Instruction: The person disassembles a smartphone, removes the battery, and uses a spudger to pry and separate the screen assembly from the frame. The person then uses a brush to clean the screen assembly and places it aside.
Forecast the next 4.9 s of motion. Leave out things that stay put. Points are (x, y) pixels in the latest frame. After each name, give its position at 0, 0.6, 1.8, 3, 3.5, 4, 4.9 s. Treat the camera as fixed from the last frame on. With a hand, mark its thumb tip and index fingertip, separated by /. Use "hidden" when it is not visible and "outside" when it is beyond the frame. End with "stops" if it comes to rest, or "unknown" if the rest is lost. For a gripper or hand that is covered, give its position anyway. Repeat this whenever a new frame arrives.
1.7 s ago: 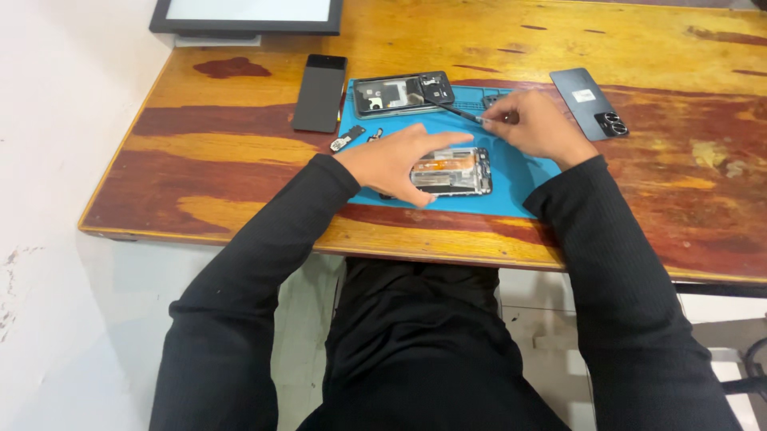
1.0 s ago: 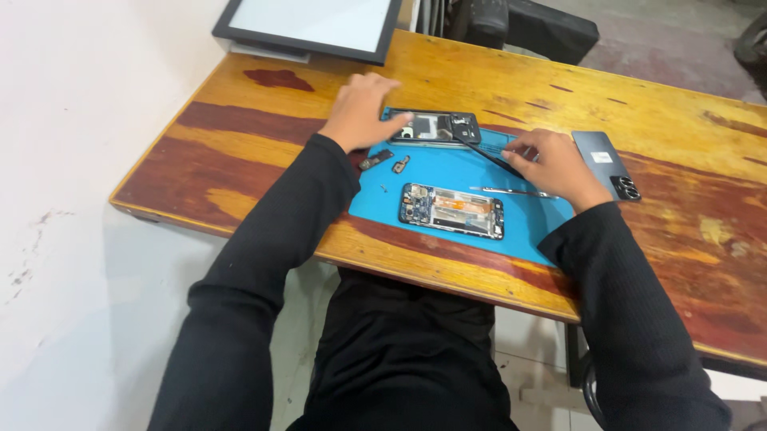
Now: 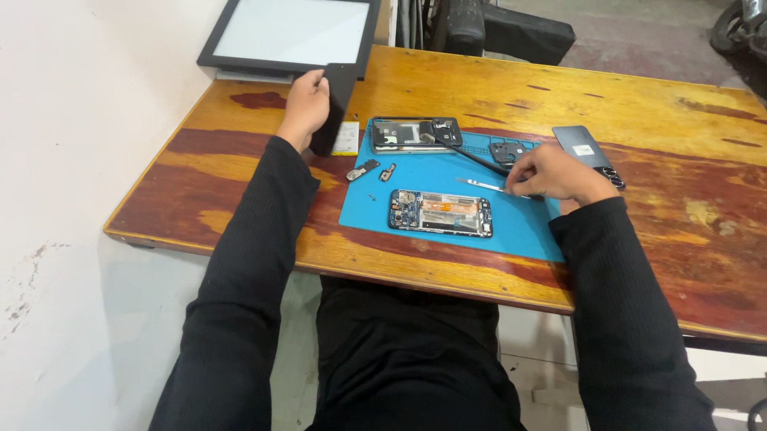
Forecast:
phone screen assembly: (334, 108) (432, 137) stops
silver metal pry tool: (497, 188) (483, 166) (487, 147) (492, 142) (485, 160) (486, 165) (483, 181)
left hand: (329, 72)/(331, 69) (431, 101)/(473, 99) (458, 121)/(458, 115) (456, 119)/(452, 122) (453, 119)/(454, 125) stops
right hand: (513, 193)/(510, 188) (494, 171)/(497, 165) (488, 152)/(485, 151) (494, 150)/(489, 143) (489, 169)/(488, 167) (490, 173)/(483, 168) (492, 188)/(480, 180)

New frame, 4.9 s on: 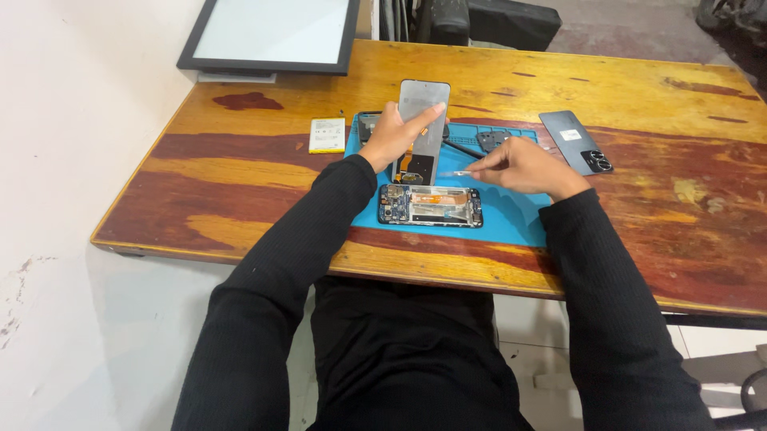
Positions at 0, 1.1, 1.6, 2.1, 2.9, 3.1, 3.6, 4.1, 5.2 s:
phone screen assembly: (419, 133) (423, 133) (403, 120) (428, 111) (432, 119) stops
silver metal pry tool: (469, 172) (481, 138) (465, 149) (466, 122) (485, 103) (481, 107) (479, 107) (480, 108) (474, 114)
left hand: (438, 111)/(441, 117) (436, 102)/(441, 106) (373, 70)/(418, 82) (430, 91)/(425, 88) (446, 105)/(443, 96) (447, 105)/(444, 96) (446, 103)/(441, 97) stops
right hand: (478, 179)/(466, 171) (482, 146)/(480, 137) (467, 154)/(470, 156) (470, 131)/(469, 127) (494, 108)/(489, 109) (486, 111)/(484, 115) (484, 115)/(483, 117) (482, 116)/(483, 118) (477, 125)/(477, 125)

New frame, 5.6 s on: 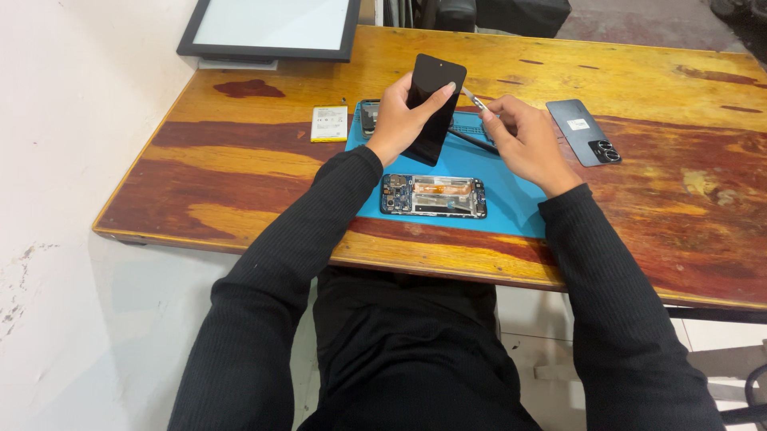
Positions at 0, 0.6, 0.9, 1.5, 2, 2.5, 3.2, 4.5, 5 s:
phone screen assembly: (433, 109) (432, 109) (432, 109) (433, 110) (433, 109) (433, 111) (398, 107) (384, 108) (382, 107)
silver metal pry tool: (481, 107) (480, 106) (481, 107) (480, 107) (479, 113) (473, 119) (427, 152) stops
left hand: (449, 91)/(445, 88) (449, 91)/(445, 88) (448, 91)/(445, 90) (449, 91)/(444, 89) (449, 91)/(444, 90) (450, 91)/(442, 93) (381, 62)/(395, 91) (345, 60)/(379, 88) (347, 58)/(375, 87)
right hand: (483, 116)/(484, 118) (484, 118)/(484, 122) (485, 116)/(486, 120) (485, 117)/(486, 125) (483, 119)/(484, 129) (479, 124)/(485, 141) (434, 156)/(449, 172) (431, 159)/(452, 175) (432, 159)/(453, 178)

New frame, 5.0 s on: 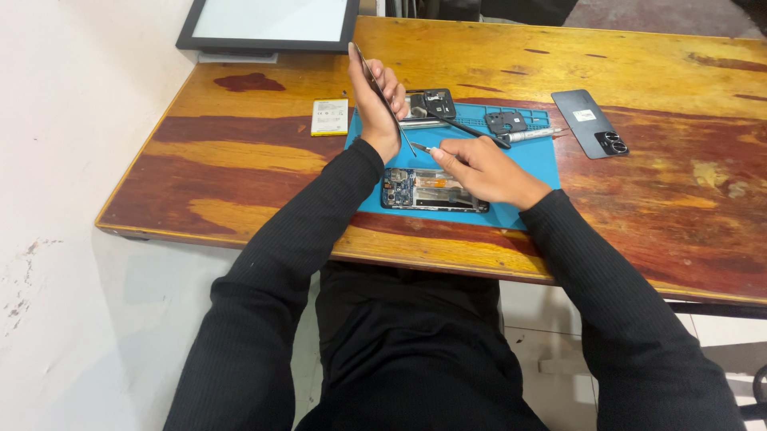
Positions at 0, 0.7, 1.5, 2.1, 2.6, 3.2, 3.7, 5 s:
phone screen assembly: (383, 99) (421, 108) (436, 110) (442, 106) (434, 109) (440, 127) stops
silver metal pry tool: (428, 150) (444, 124) (463, 107) (468, 102) (491, 85) (483, 97) hidden hidden
left hand: (347, 50)/(376, 80) (408, 64)/(424, 76) (440, 73)/(438, 86) (452, 76)/(433, 83) (436, 64)/(430, 79) (446, 80)/(480, 107) (439, 80)/(478, 101) (444, 83)/(477, 108)
right hand: (434, 153)/(456, 172) (449, 131)/(466, 157) (472, 113)/(475, 144) (477, 108)/(481, 145) (494, 91)/(489, 121) (487, 92)/(483, 112) (495, 92)/(513, 117) (496, 91)/(516, 122)

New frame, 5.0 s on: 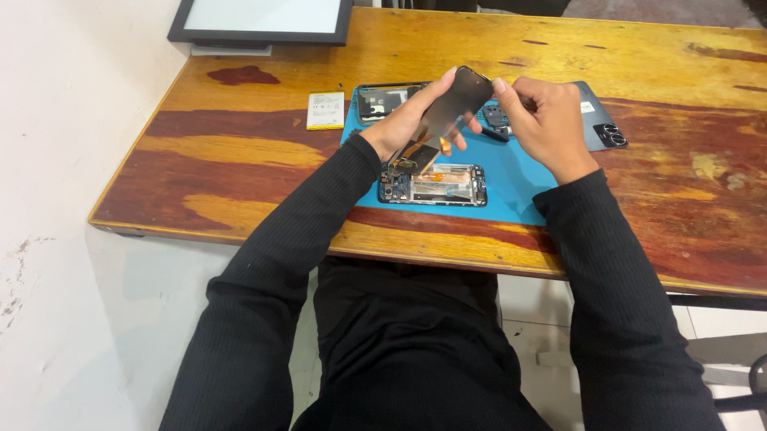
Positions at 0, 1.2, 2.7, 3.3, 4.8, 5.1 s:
phone screen assembly: (443, 120) (442, 121) (425, 110) (427, 111) (407, 93) (407, 94)
silver metal pry tool: hidden hidden (479, 82) (466, 96) (455, 123) (452, 117)
left hand: (445, 76)/(478, 101) (447, 75)/(476, 104) (439, 76)/(444, 70) (441, 75)/(447, 73) (412, 54)/(418, 51) (412, 56)/(417, 55)
right hand: (498, 84)/(518, 116) (496, 84)/(520, 118) (484, 94)/(483, 85) (470, 105)/(467, 97) (462, 130)/(460, 131) (459, 126)/(459, 127)

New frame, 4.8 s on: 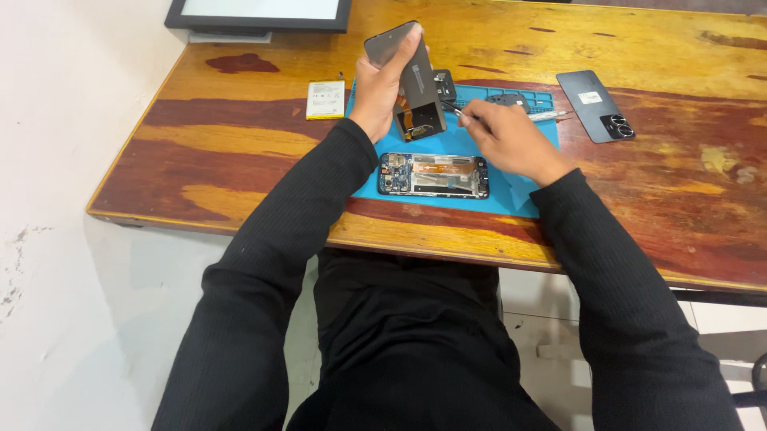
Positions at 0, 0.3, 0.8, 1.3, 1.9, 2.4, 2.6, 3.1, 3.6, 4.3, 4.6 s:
phone screen assembly: (410, 83) (410, 83) (414, 82) (413, 76) (419, 84) (418, 81) (430, 97) (431, 95) (435, 96) (438, 102) (439, 103)
silver metal pry tool: (459, 114) (456, 108) (458, 103) (457, 99) (456, 93) (456, 94) (459, 91) (461, 91) (462, 90) (467, 84) (467, 83)
left hand: (415, 42)/(422, 39) (415, 44)/(420, 43) (405, 39)/(409, 34) (400, 33)/(408, 26) (409, 42)/(421, 39) (408, 39)/(419, 37) (425, 52)/(433, 51) (423, 49)/(433, 51) (432, 54)/(441, 53) (442, 67)/(454, 57) (444, 69)/(455, 59)
right hand: (466, 121)/(465, 122) (463, 117)/(463, 117) (461, 110)/(465, 114) (460, 105)/(461, 108) (460, 102)/(459, 104) (459, 102)/(459, 105) (461, 98)/(459, 102) (462, 99)/(462, 102) (464, 97)/(465, 103) (467, 90)/(471, 104) (467, 91)/(471, 102)

